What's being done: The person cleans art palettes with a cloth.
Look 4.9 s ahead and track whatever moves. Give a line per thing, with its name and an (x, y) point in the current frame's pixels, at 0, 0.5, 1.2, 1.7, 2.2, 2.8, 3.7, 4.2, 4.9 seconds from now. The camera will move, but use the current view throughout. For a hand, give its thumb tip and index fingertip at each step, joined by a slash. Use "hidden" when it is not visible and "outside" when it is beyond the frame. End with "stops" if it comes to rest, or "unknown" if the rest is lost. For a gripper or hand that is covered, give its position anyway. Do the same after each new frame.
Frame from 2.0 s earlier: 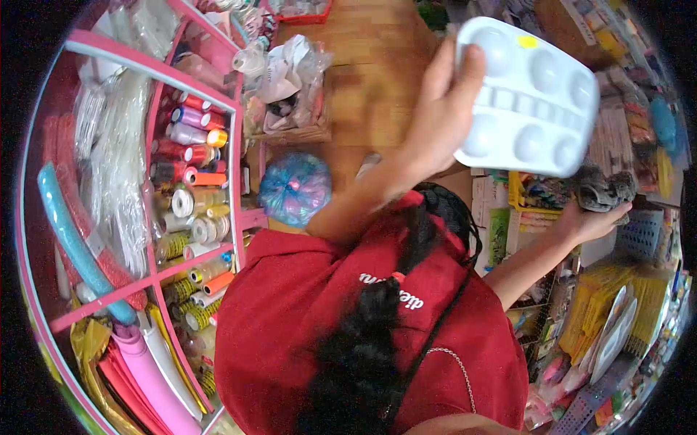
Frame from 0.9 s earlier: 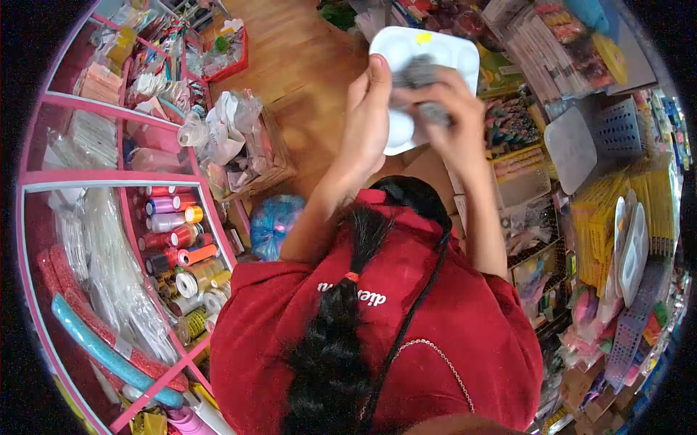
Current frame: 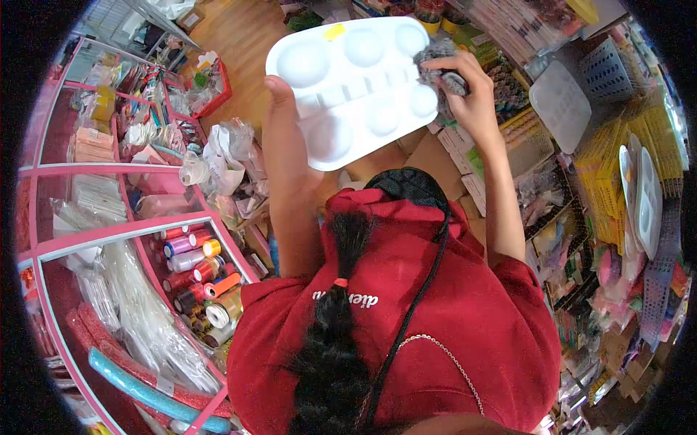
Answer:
white plastic paint palette: (354, 87) (352, 74) (349, 65) (356, 65) (356, 62) (363, 54) (378, 65) (371, 60) (381, 80)
gray cleaning cloth: (439, 65) (412, 72) (430, 47) (424, 93) (427, 95) (435, 74) (376, 116) (371, 110) (418, 40)
left hand: (264, 75)/(305, 65) (264, 71)/(307, 58) (260, 63)/(303, 50) (273, 63)/(317, 49) (278, 63)/(315, 52) (278, 60)/(317, 45) (297, 59)/(337, 51) (288, 61)/(327, 48) (335, 73)/(371, 68)
right hand: (441, 78)/(432, 61) (430, 103)/(409, 85) (438, 68)/(440, 54) (406, 112)/(414, 93) (407, 115)/(415, 99) (414, 92)/(430, 75) (378, 151)/(360, 136) (383, 145)/(371, 135) (423, 51)/(404, 16)

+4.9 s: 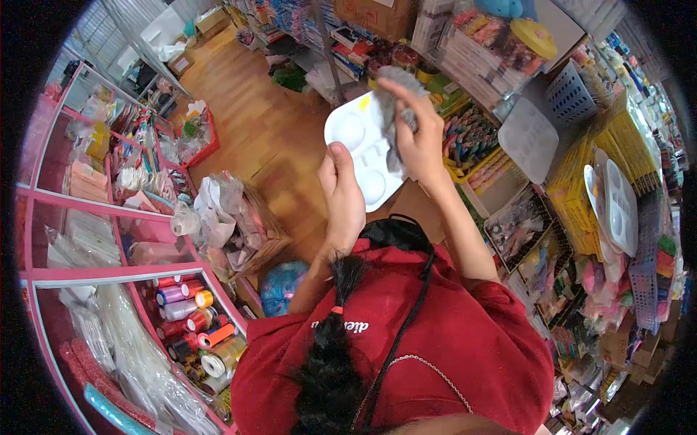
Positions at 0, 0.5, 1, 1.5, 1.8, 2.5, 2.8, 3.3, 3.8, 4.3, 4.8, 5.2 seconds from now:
white plastic paint palette: (368, 147) (380, 108) (383, 122) (360, 141) (366, 143) (377, 175) (381, 174) (378, 164) (388, 167) (380, 154) (375, 137) (296, 111)
gray cleaning cloth: (397, 107) (399, 126) (409, 188) (424, 169) (427, 123) (373, 120) (387, 133) (431, 129) (382, 139) (380, 153) (388, 129) (378, 142)
left hand: (331, 143)/(359, 135) (377, 157)/(366, 129) (339, 134)/(317, 102) (302, 130)/(349, 109) (332, 128)/(362, 120) (369, 152)/(378, 152) (368, 151)/(383, 155) (348, 143)/(381, 158) (359, 145)/(390, 153) (354, 140)/(386, 142) (349, 131)/(378, 123) (238, 116)/(274, 84)
right hand: (403, 116)/(386, 86) (421, 104)/(405, 94) (439, 136)/(410, 127) (409, 150)/(409, 137) (425, 124)/(441, 106) (372, 141)/(367, 111) (383, 139)/(379, 120) (419, 130)/(406, 117) (398, 164)/(367, 134) (374, 150)/(366, 131) (378, 125)/(382, 121) (381, 145)/(386, 135)

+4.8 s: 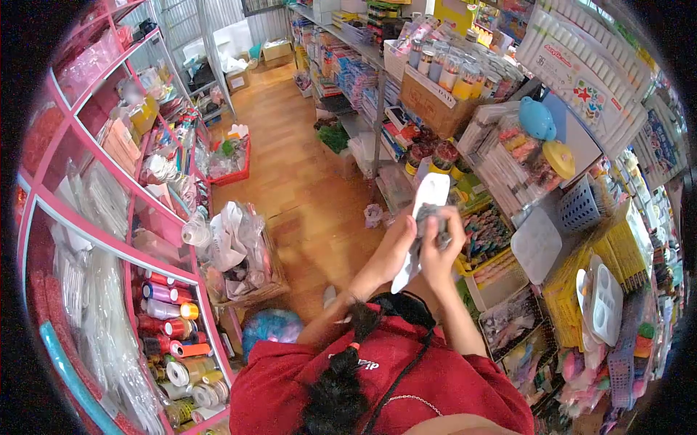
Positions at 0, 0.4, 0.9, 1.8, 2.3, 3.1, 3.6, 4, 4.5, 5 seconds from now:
white plastic paint palette: (420, 226) (367, 185) (387, 193) (406, 210) (392, 200) (405, 214) (369, 189) (388, 201) (518, 193) (611, 297)
gray cleaning cloth: (433, 223) (421, 230) (421, 228) (406, 236) (394, 263) (448, 202) (422, 234) (423, 218) (475, 296) (508, 341)
left hand: (404, 217)/(424, 214) (323, 173)/(354, 156) (345, 179)/(382, 160) (373, 190)/(405, 184) (359, 183)/(393, 169) (368, 185)/(400, 179) (336, 171)/(366, 154) (363, 186)/(392, 175) (513, 163)/(516, 162) (637, 272)/(634, 255)
right hand: (427, 217)/(431, 216) (422, 233)/(429, 226) (423, 231)/(424, 220) (405, 248)/(399, 230) (393, 280)/(391, 260) (452, 201)/(452, 179) (436, 245)/(427, 221) (428, 244)/(430, 218) (475, 310)/(482, 297) (509, 341)/(512, 337)

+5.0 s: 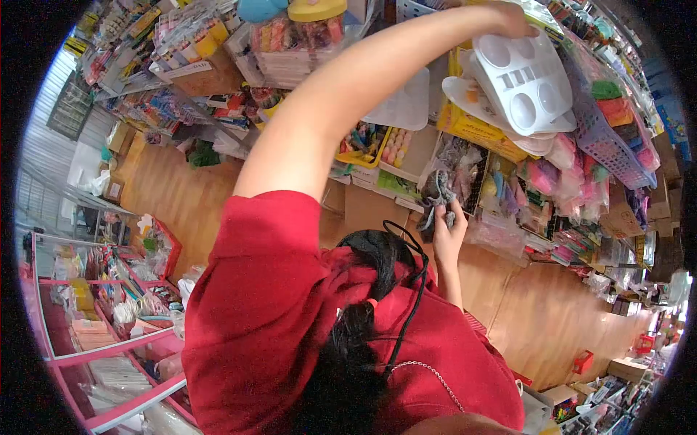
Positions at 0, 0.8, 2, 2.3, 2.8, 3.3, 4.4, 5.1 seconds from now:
gray cleaning cloth: (439, 204) (458, 206) (244, 152) (231, 186) (236, 166) (238, 160) (238, 219) (244, 235)
white plastic paint palette: (401, 103) (401, 103) (293, 169) (256, 171) (259, 202) (253, 207) (224, 183) (223, 191)
left hand: (535, 33)/(516, 20) (409, 124)/(420, 91) (240, 194)/(259, 166) (205, 206)/(223, 169) (210, 206)/(236, 182) (207, 217)/(232, 190) (181, 240)/(199, 197) (174, 240)/(192, 199)
right hand: (439, 205)/(441, 197) (466, 202)/(468, 195) (254, 156)/(247, 142) (245, 199)/(242, 186) (236, 165)/(237, 147) (244, 165)/(248, 153) (253, 229)/(237, 220) (259, 256)/(247, 254)

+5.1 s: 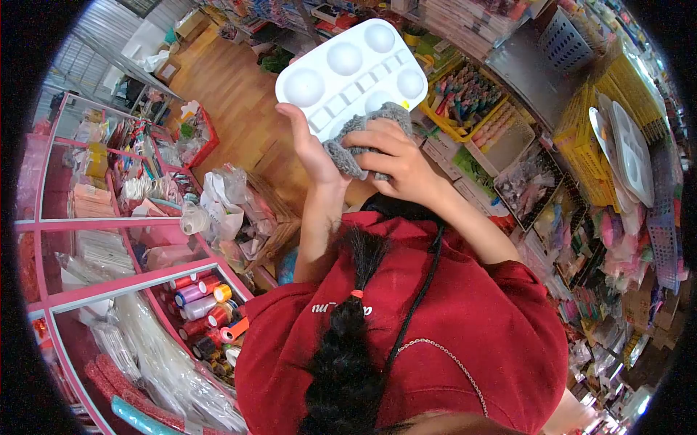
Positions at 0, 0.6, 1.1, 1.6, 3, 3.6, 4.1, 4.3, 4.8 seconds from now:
gray cleaning cloth: (365, 139) (384, 108) (394, 108) (374, 112) (401, 166) (373, 89) (348, 111) (348, 122) (340, 98)
white plastic paint palette: (351, 85) (363, 85) (358, 90) (374, 96) (404, 82) (398, 110) (398, 134) (400, 141) (395, 128)
left hand: (275, 106)/(312, 75) (280, 103)/(319, 72) (281, 103)/(321, 74) (297, 103)/(334, 77) (417, 156)/(405, 135) (377, 88)/(359, 64) (356, 108)/(361, 74) (353, 114)/(361, 86) (321, 90)/(321, 79)
right hand: (368, 170)/(362, 162) (392, 136)/(363, 114) (397, 131)/(370, 120) (389, 134)/(349, 124) (435, 103)/(412, 99) (421, 120)/(410, 118) (429, 142)/(422, 135) (434, 146)/(424, 138) (430, 134)/(419, 129)

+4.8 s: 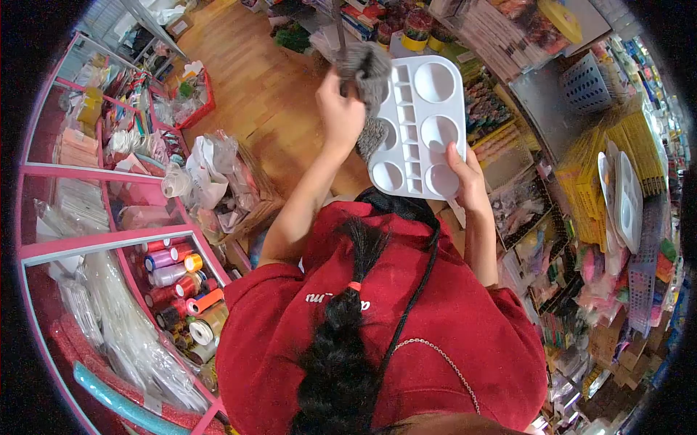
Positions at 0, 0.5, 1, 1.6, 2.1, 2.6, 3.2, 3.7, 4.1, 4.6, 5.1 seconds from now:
gray cleaning cloth: (365, 85) (378, 104) (355, 91) (393, 102) (386, 147) (378, 106) (396, 94) (388, 107) (394, 80) (368, 118) (351, 92)
white plastic paint palette: (414, 127) (422, 138) (439, 113) (428, 105) (438, 98) (451, 98) (430, 103) (398, 131) (403, 136) (426, 121) (422, 109)
left hand: (348, 72)/(350, 61) (370, 96)/(399, 69) (361, 74)/(355, 45) (386, 95)/(377, 66) (403, 142)/(399, 103) (371, 101)/(370, 90) (394, 84)/(384, 62) (372, 96)/(397, 78) (372, 75)/(398, 52) (369, 121)/(375, 87) (363, 94)/(356, 77)
right hand: (450, 142)/(436, 134) (459, 151)/(444, 140) (476, 129)/(460, 125) (459, 132)/(443, 127) (470, 119)/(459, 114) (467, 130)/(455, 117) (451, 128)/(437, 120) (533, 148)/(465, 101) (438, 130)/(437, 119) (461, 132)/(463, 123) (459, 132)/(462, 124)

